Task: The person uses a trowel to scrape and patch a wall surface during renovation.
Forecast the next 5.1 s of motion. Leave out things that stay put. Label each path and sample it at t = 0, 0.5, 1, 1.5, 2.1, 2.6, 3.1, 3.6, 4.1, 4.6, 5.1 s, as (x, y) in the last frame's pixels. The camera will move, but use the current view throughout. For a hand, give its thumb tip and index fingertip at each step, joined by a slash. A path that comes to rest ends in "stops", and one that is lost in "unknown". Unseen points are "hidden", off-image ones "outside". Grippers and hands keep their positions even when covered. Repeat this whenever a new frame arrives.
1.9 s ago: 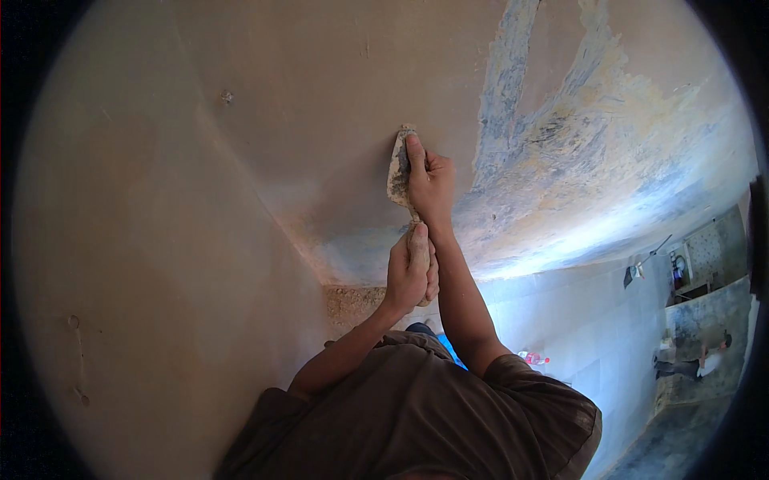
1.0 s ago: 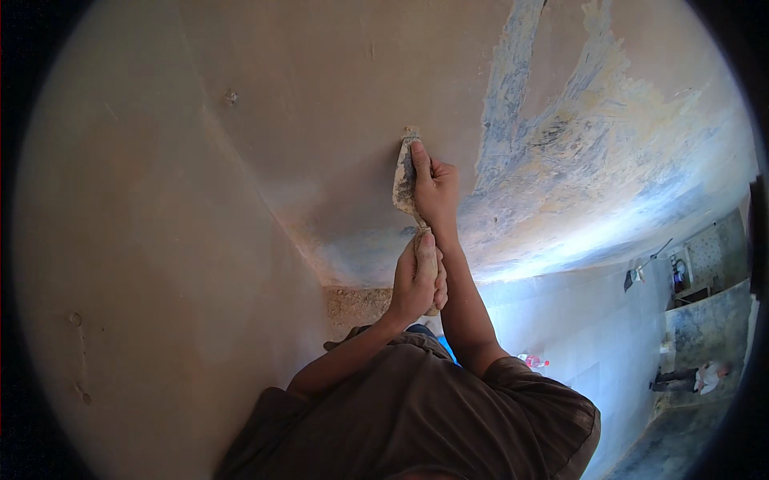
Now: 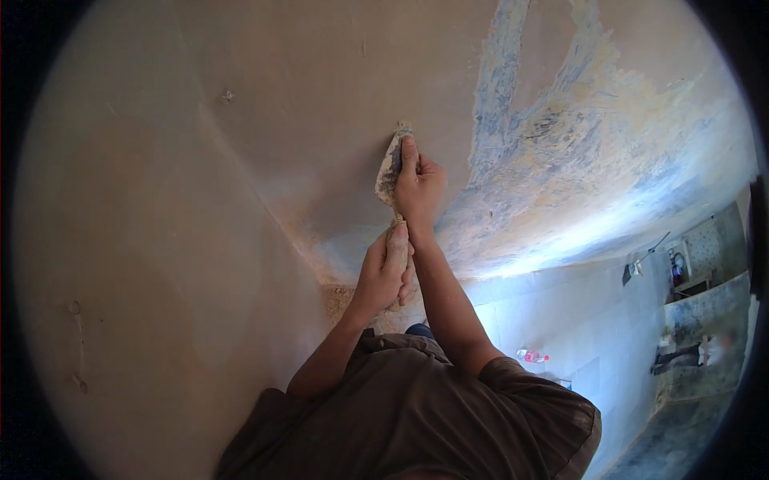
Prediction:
plaster-caked trowel: (388, 182) (393, 180) (396, 178) (398, 181) (394, 174) (392, 171) (397, 174) stops
left hand: (402, 228)/(412, 253) (409, 225)/(418, 249) (408, 227)/(417, 250) (410, 228)/(423, 249) (408, 221)/(422, 245) (407, 218)/(419, 242) (412, 214)/(422, 241) (416, 220)/(427, 248) (413, 225)/(421, 251) (410, 223)/(418, 248) (411, 215)/(422, 242)
right hand: (410, 138)/(398, 170) (411, 137)/(403, 168) (413, 139)/(406, 162) (412, 143)/(410, 168) (409, 134)/(407, 163) (410, 130)/(404, 162) (415, 133)/(408, 162) (419, 137)/(412, 169) (414, 144)/(408, 173) (416, 144)/(410, 172) (419, 132)/(415, 159)

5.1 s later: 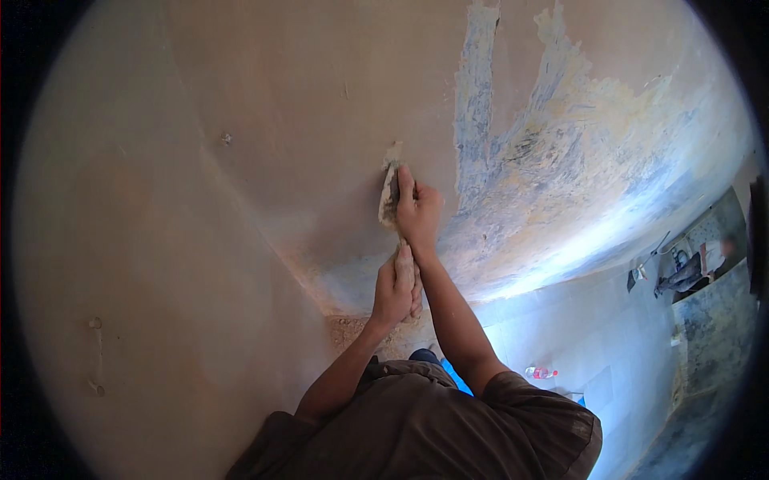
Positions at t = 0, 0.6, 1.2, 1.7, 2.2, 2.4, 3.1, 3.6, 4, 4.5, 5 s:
plaster-caked trowel: (388, 208) (384, 184) (387, 202) (386, 200) (384, 201) (380, 196) (376, 189) (378, 191) (376, 177) (376, 188) (382, 189)
right hand: (405, 164)/(404, 190) (400, 144)/(401, 173) (401, 158)/(402, 183) (400, 157)/(401, 183) (395, 160)/(400, 189) (393, 156)/(395, 186) (389, 151)/(394, 177) (391, 151)/(395, 176) (391, 138)/(394, 166) (391, 145)/(392, 173) (396, 144)/(399, 171)

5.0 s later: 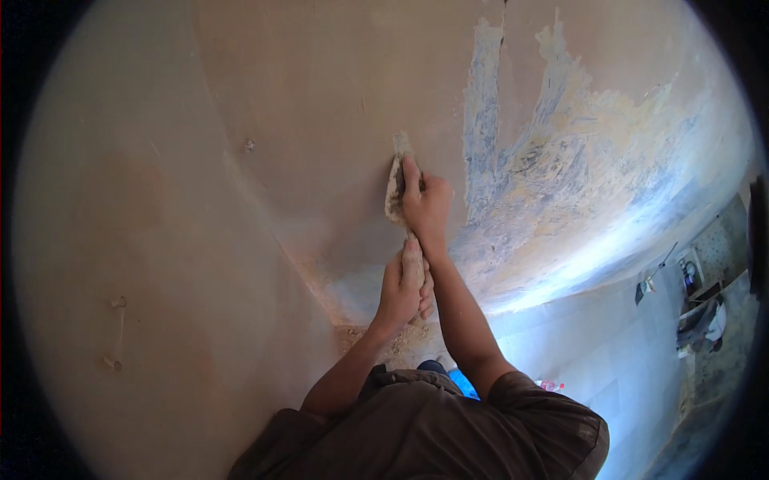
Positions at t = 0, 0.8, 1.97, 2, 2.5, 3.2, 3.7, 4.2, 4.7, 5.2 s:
plaster-caked trowel: (395, 199) (416, 249) (442, 258) (443, 257) (459, 231) (446, 251) (453, 256) (446, 257) (439, 257) (439, 255)
left hand: (409, 238)/(427, 267) (428, 293)/(431, 296) (389, 210)/(350, 165) (389, 212)/(351, 167) (385, 223)/(353, 180) (394, 246)/(364, 206) (396, 252)/(368, 217) (398, 239)/(361, 204) unknown
right hand: (409, 157)/(411, 183) (439, 310)/(434, 314) (457, 321)/(463, 322) (460, 319)/(466, 319) (484, 294)/(490, 287) (446, 306)/(447, 310) (456, 308)/(456, 315) (446, 308)/(450, 310) (440, 299)/(446, 305) (436, 296)/(444, 299)

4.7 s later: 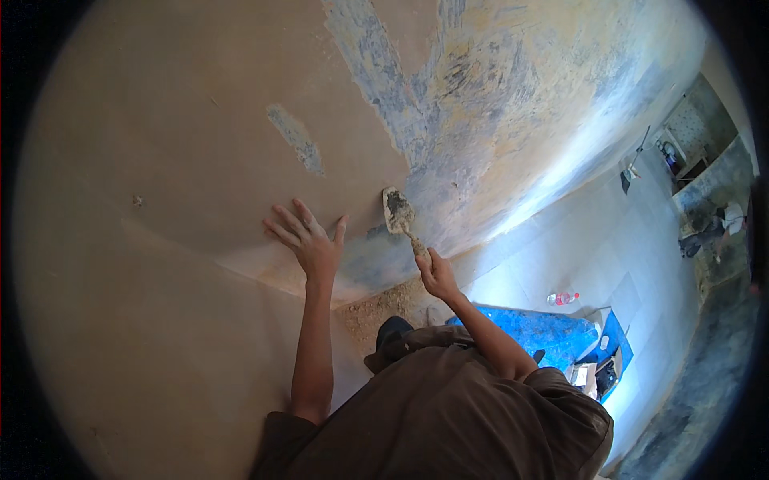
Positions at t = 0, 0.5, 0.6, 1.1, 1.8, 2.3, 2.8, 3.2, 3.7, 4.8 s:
plaster-caked trowel: (399, 214) (398, 212) (395, 201) (389, 187) (406, 215) (407, 216) (405, 220) (402, 226) (393, 229) (380, 212)
right hand: (416, 258)/(425, 260) (411, 256)/(420, 255) (410, 250)/(419, 248) (411, 238)/(421, 236) (424, 260)/(434, 260) (422, 261)/(432, 261) (420, 262)/(430, 264) (419, 265)/(431, 266) (411, 267)/(423, 264) (400, 256)/(411, 253)

